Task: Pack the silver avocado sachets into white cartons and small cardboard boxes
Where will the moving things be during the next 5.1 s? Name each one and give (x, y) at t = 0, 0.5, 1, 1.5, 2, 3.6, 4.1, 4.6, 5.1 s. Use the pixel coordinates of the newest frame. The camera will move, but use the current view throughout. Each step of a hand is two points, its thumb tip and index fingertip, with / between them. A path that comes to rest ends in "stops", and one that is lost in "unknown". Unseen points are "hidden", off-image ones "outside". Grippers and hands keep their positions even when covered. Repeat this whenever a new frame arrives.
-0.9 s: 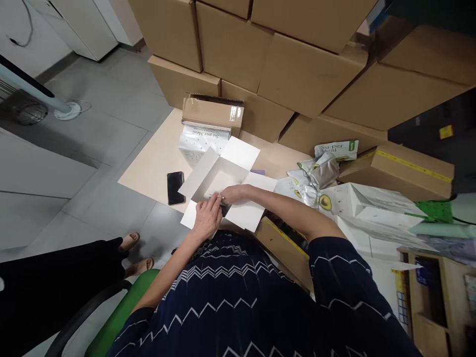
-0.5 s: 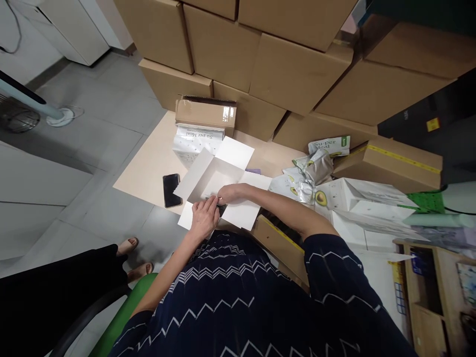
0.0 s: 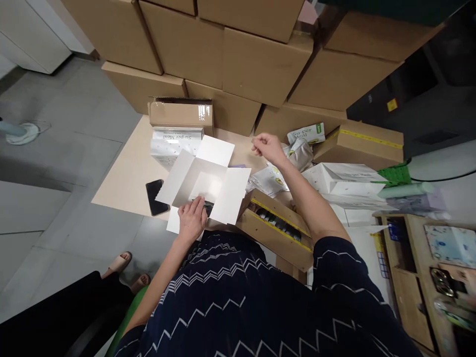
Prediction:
silver avocado sachet: (266, 179) (263, 178) (264, 163) (200, 170) hidden (208, 195) (207, 199) hidden hidden
purple sachet: (238, 166) (238, 166) (238, 166) (238, 166) (238, 166) (235, 167) (253, 131) (201, 192) (207, 199)
right hand: (249, 142)/(250, 145) (258, 194)/(258, 185) (271, 163)/(269, 160) (215, 163)/(212, 161) unknown

